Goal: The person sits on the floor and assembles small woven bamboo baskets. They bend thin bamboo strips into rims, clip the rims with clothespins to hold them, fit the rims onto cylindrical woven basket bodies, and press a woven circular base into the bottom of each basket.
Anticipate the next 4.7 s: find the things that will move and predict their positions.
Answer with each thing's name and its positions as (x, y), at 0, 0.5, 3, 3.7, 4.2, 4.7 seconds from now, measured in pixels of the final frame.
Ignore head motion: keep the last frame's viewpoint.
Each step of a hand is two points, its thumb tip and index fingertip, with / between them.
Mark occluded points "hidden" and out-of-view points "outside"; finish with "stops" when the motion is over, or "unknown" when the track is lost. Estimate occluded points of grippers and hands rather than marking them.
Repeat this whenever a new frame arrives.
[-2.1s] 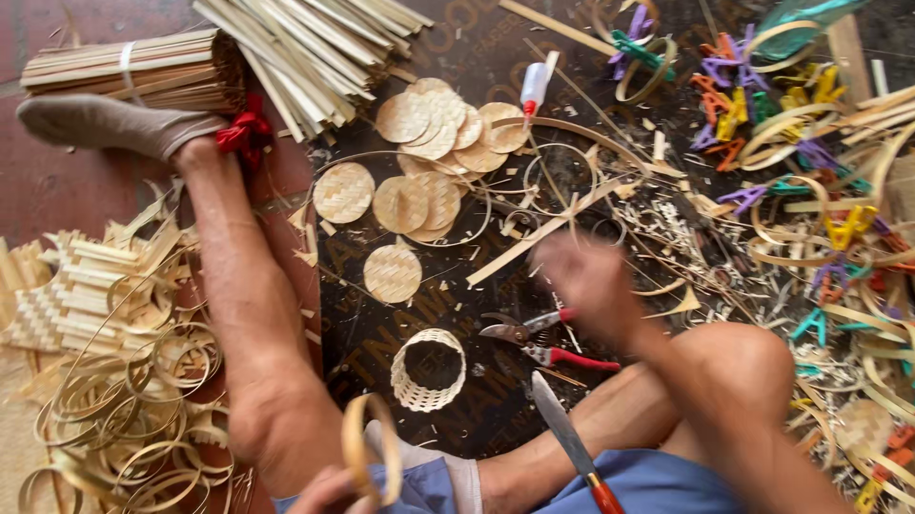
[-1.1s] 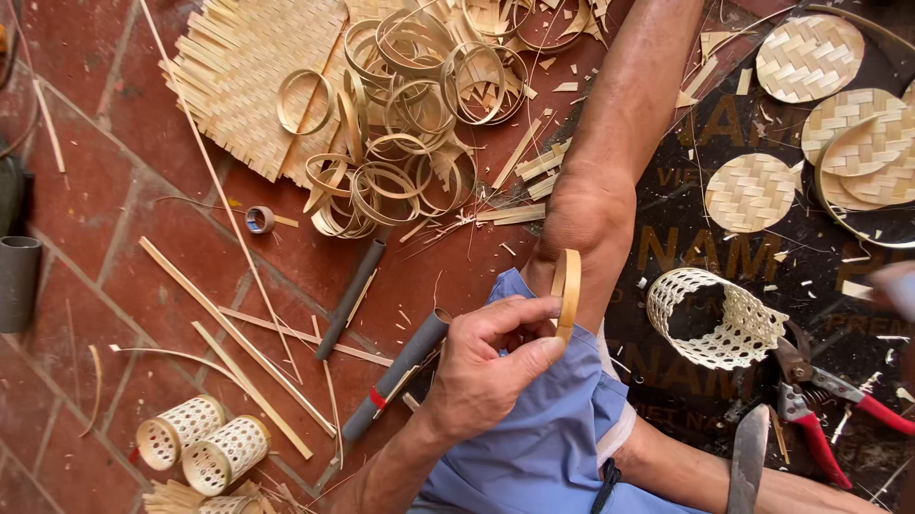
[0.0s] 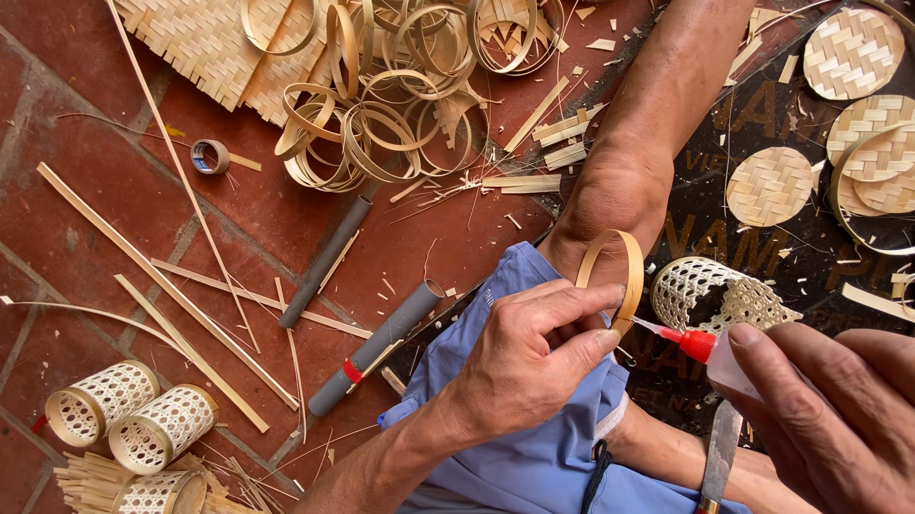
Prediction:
bamboo rim ring: (610, 283) (609, 283) (695, 340) (657, 374) (657, 358) (819, 375)
glue bottle with red cap: (741, 363) (734, 363) outside stops
left hand: (611, 339)/(616, 297) (606, 340)/(612, 297) (664, 352)/(665, 314) (614, 395)/(621, 363) (620, 391)/(630, 357) (784, 427)/(800, 397)

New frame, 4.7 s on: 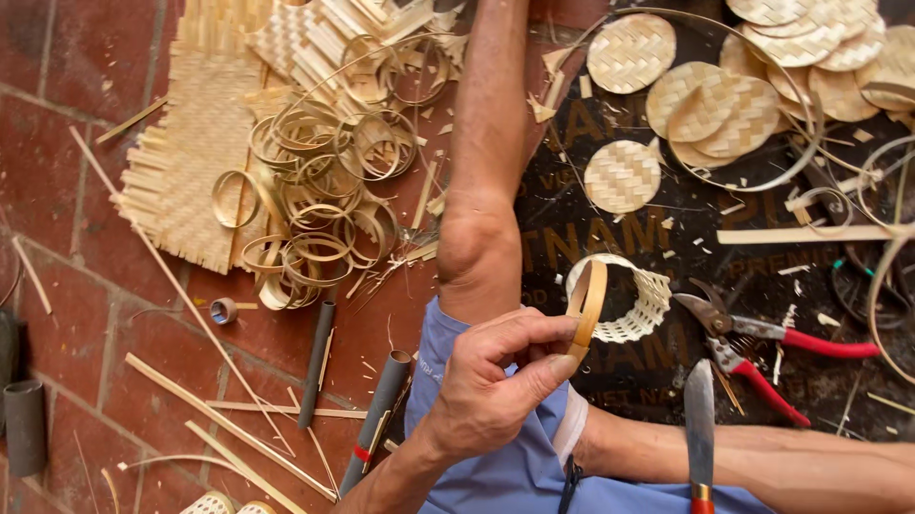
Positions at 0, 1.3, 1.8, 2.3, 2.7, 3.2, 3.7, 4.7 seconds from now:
bamboo rim ring: (586, 307) (561, 415) (484, 366) (478, 392) (472, 444) (471, 474) (501, 482) outside
purple clothespin: hidden (521, 453) (494, 434) (532, 460) (535, 489) outside outside (590, 448)
orange clothespin: outside outside outside (786, 382) (579, 422) (532, 453) (515, 436) (583, 449)
left hand: (571, 364)/(579, 332) (502, 450)/(524, 431) (455, 408)/(467, 346) (481, 445)/(518, 356) (488, 477)/(512, 343) (496, 495)/(522, 330) (491, 466)/(528, 342) (493, 426)/(509, 357)

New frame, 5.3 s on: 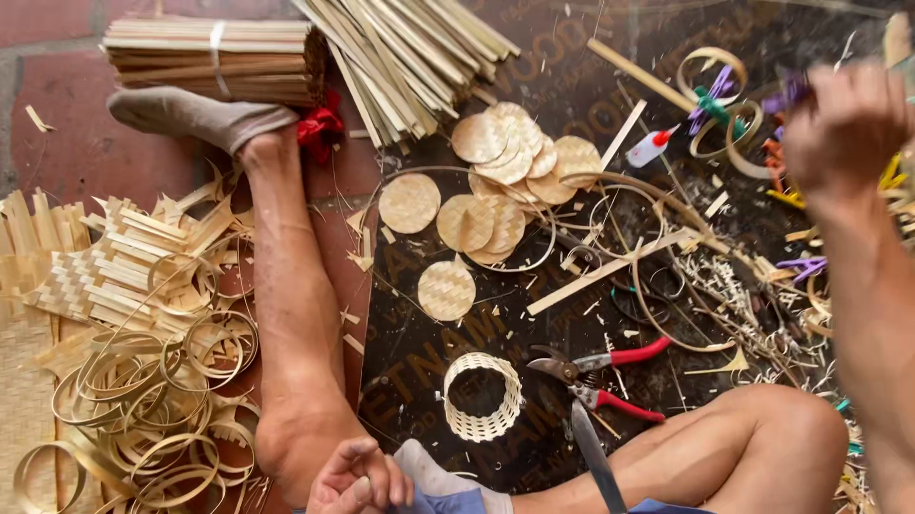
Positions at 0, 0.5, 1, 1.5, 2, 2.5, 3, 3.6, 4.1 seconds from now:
bamboo rim ring: (642, 224) (690, 85) (679, 90) (668, 95) (657, 100) (657, 100) (657, 100) hidden hidden
purple clothespin: (786, 97) (654, 88) (647, 101) (639, 114) (632, 127) (632, 127) (632, 127) (632, 127) hidden
orange clothespin: (631, 179) (674, 66) hidden hidden hidden (642, 127) (642, 127) hidden hidden
curved bamboo rim strip: (515, 240) (515, 240) (515, 240) (515, 240) (515, 240) (514, 216) (489, 411) outside outside
left hand: (359, 486)/(372, 439) (281, 513)/(310, 456) outside outside (229, 454)/(200, 462) (300, 497)/(299, 474) outside/(480, 496) outside outside
right hand: (815, 100)/(811, 101) (650, 76)/(653, 74) (522, 237)/(523, 234) (524, 265)/(523, 262) (580, 341)/(578, 333) (500, 249)/(508, 259) (512, 493)/(503, 487) (570, 501)/(549, 463) outside

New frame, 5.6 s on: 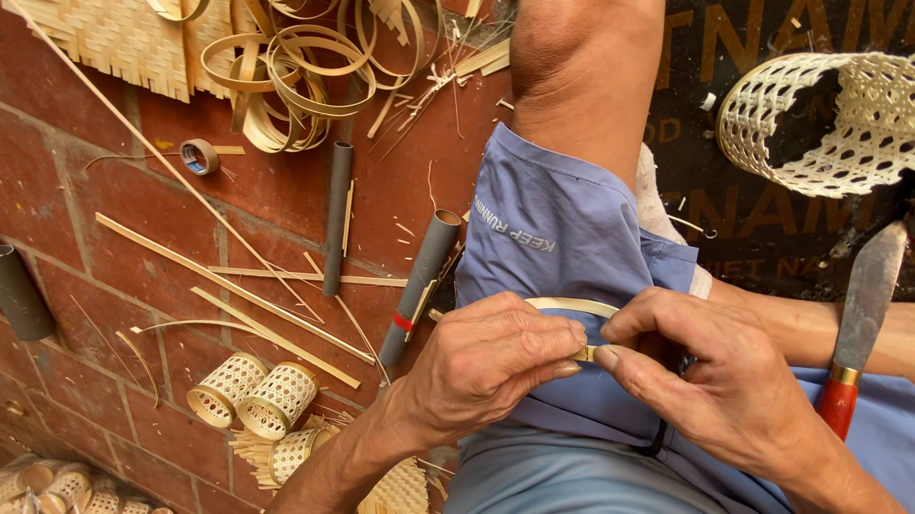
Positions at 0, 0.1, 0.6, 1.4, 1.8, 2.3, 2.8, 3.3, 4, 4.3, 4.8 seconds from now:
curved bamboo rim strip: (575, 328) (574, 330) (573, 331) (630, 377) (632, 330) (626, 330) (587, 262) (700, 295) (789, 138) outside outside
left hand: (576, 375)/(577, 339) (576, 377)/(578, 340) (578, 372)/(577, 344) (582, 465)/(596, 436) (612, 384)/(609, 371) (586, 352)/(578, 354) (593, 333)/(586, 314) (633, 341)/(650, 284) (762, 221)/(761, 151) outside outside
right hand: (611, 361)/(613, 346) (606, 361)/(610, 350) (608, 356)/(610, 335) (665, 470)/(674, 470) (707, 393)/(745, 372) (642, 380)/(607, 340) (615, 312)/(632, 309) (730, 376)/(785, 388) outside outside outside

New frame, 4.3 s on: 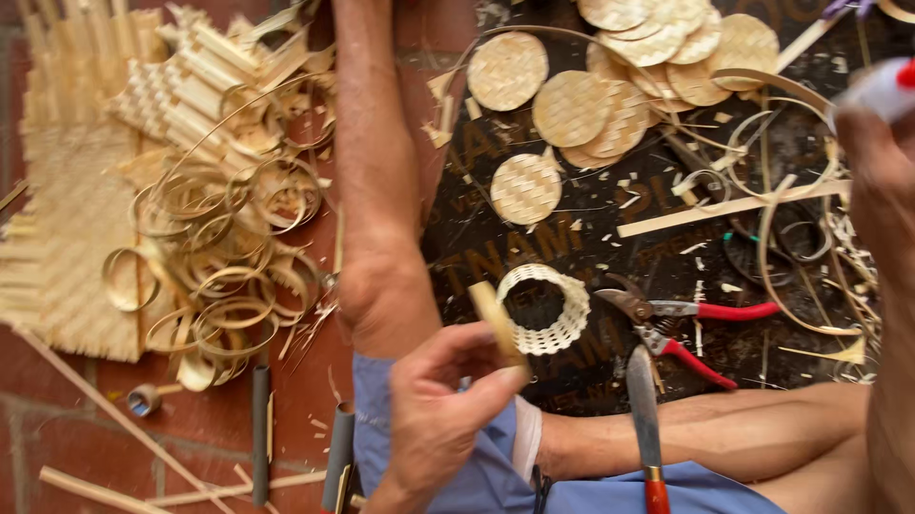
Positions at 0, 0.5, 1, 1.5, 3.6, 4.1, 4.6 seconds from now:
glue bottle with red cap: (879, 90) (691, 458) (673, 458) (692, 468) (679, 261) stops
curved bamboo rim strip: (497, 326) (540, 389) (533, 388) (552, 395) (580, 264) (676, 365) (665, 399)
yellow clothespin: hidden hidden hidden hidden hidden (740, 408) (739, 436)
left hand: (517, 375)/(507, 335) (557, 442)/(556, 396) (553, 447)/(557, 396) (566, 461)/(571, 403) (594, 322)/(591, 273) (680, 442)/(691, 386) (671, 482)/(692, 429)
right hand: (826, 134)/(836, 116) (699, 465)/(696, 403) (692, 468)/(670, 411) (720, 497)/(688, 426) (860, 159)/(861, 157) (801, 437)/(812, 406) (782, 476)/(797, 451)

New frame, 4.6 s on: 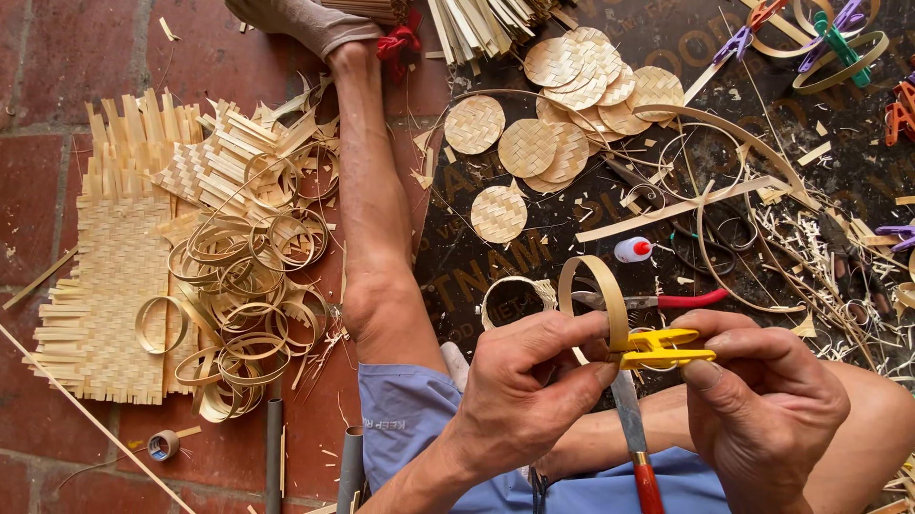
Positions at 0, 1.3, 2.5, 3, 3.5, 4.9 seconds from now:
curved bamboo rim strip: (592, 310) (578, 439) (554, 409) (541, 321) (572, 254) (556, 352)
yellow clothespin: (666, 348) (635, 501) (595, 430) (593, 353) (608, 273) (583, 386)
left hand: (607, 375)/(613, 327) (563, 487)/(556, 448) (512, 474)/(537, 453) (524, 363)/(545, 354) (544, 319)/(565, 275) (530, 429)/(543, 387)
right hand: (701, 371)/(709, 350) (639, 482)/(636, 433) (772, 353)/(771, 332) outside unknown

